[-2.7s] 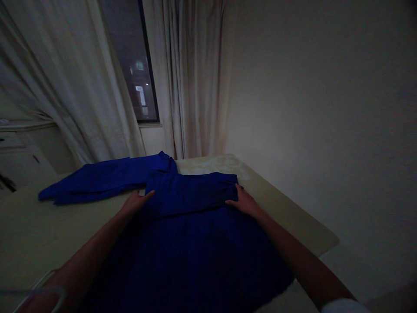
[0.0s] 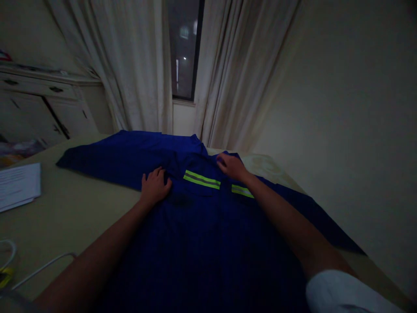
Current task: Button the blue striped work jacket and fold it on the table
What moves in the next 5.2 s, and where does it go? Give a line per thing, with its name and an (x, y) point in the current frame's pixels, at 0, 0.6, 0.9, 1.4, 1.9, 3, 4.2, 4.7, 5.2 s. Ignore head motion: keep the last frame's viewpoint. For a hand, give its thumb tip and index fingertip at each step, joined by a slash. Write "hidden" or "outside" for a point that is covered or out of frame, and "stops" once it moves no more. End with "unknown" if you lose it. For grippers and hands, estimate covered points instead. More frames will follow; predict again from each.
dark blue work jacket with neon stripes: (212, 222) (214, 221) (214, 231) (223, 270) (224, 281) (222, 234) stops
left hand: (169, 178)/(165, 170) (168, 177)/(164, 171) (167, 175)/(164, 170) (200, 231)/(205, 219) (211, 286)/(210, 248) (227, 212)/(226, 208) (220, 185)/(225, 177) stops
right hand: (221, 162)/(219, 156) (230, 178)/(231, 170) (226, 206)/(224, 191) outside/(225, 308) outside (226, 188)/(224, 184) (225, 190)/(224, 184) (226, 189)/(224, 184) (228, 187)/(225, 183)

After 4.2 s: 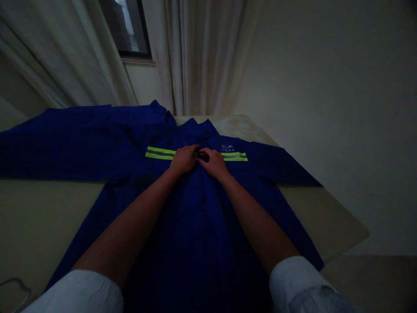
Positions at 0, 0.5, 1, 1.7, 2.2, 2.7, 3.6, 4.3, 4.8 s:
dark blue work jacket with neon stripes: (199, 200) (198, 200) (198, 200) (199, 199) (196, 205) (201, 214) outside outside (206, 311)
left hand: (193, 155)/(199, 146) (193, 155)/(199, 146) (193, 156)/(201, 147) (194, 156)/(202, 150) (201, 155)/(203, 152) (203, 158)/(209, 156) outside outside outside
right hand: (199, 159)/(197, 153) (200, 158)/(197, 154) (201, 156)/(198, 152) (201, 155)/(201, 155) (205, 185)/(205, 185) outside outside outside outside

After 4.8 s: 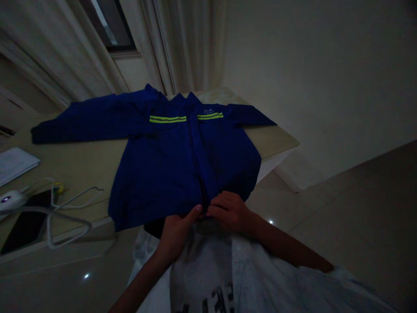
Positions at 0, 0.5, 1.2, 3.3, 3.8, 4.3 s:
left hand: (200, 206)/(199, 216) (210, 216)/(207, 209) (198, 209)/(200, 211) (201, 214)/(196, 223) (202, 218)/(195, 228) (194, 207)/(193, 216)
right hand: (209, 214)/(209, 214) (212, 207)/(211, 212) (210, 212)/(211, 217) (205, 211)/(207, 215) (207, 215)/(210, 213) (194, 210)/(202, 209)

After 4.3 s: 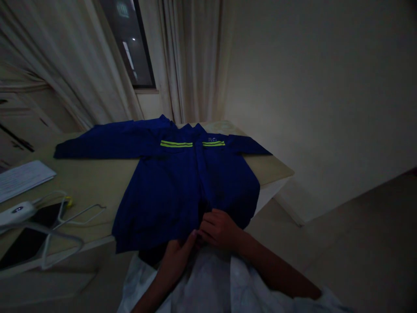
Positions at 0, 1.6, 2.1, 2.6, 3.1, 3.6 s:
dark blue work jacket with neon stripes: (194, 182) (194, 182) (192, 180) (196, 173) (196, 169) (195, 166)
right hand: (197, 234)/(204, 234) (197, 154)/(200, 156) (196, 137)/(197, 139) (193, 139)/(194, 139) (206, 133)/(209, 129) (206, 134)/(207, 132)

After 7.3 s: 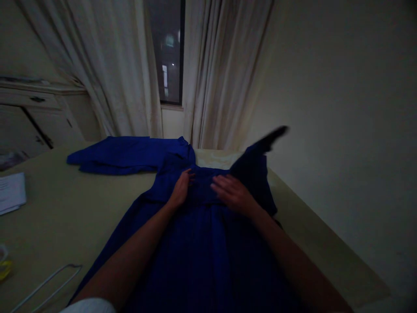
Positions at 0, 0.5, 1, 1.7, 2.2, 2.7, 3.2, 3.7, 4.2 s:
dark blue work jacket with neon stripes: (202, 226) (205, 235) (206, 226) (191, 233) (196, 263) (197, 194) (186, 201) (256, 225) (264, 184)
left hand: (188, 175)/(193, 171) (164, 163)/(171, 176) (168, 175)/(161, 171) unknown
right hand: (227, 195)/(218, 188) (227, 193)/(231, 183) (248, 184)/(257, 174) (264, 233)/(270, 214) outside/(314, 297) (309, 159)/(294, 157) (215, 224)/(202, 208) (247, 223)/(247, 203) (245, 194)/(243, 181)

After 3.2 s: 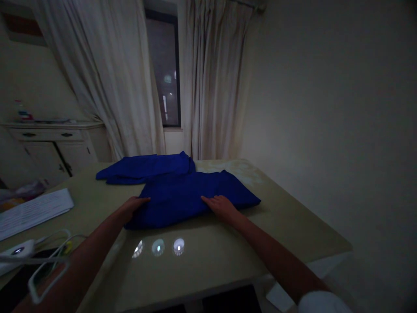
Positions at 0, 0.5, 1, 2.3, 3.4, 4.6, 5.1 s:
dark blue work jacket with neon stripes: (190, 197) (244, 207) (252, 180) stops
brighter blue work jacket with pockets: (149, 165) (149, 165) (149, 165) (190, 210) (196, 233) (198, 218) (196, 222)
left hand: (152, 197)/(148, 200) (160, 204)/(156, 202) (176, 183)/(175, 176) (159, 188)/(151, 189) (145, 222)/(149, 210) (151, 152)/(150, 154) (142, 168)/(136, 167)
right hand: (213, 210)/(202, 199) (235, 204)/(235, 191) (237, 189)/(235, 179) (223, 193)/(232, 177) (287, 219)/(281, 210) (197, 176)/(202, 167) (214, 172)/(213, 168)

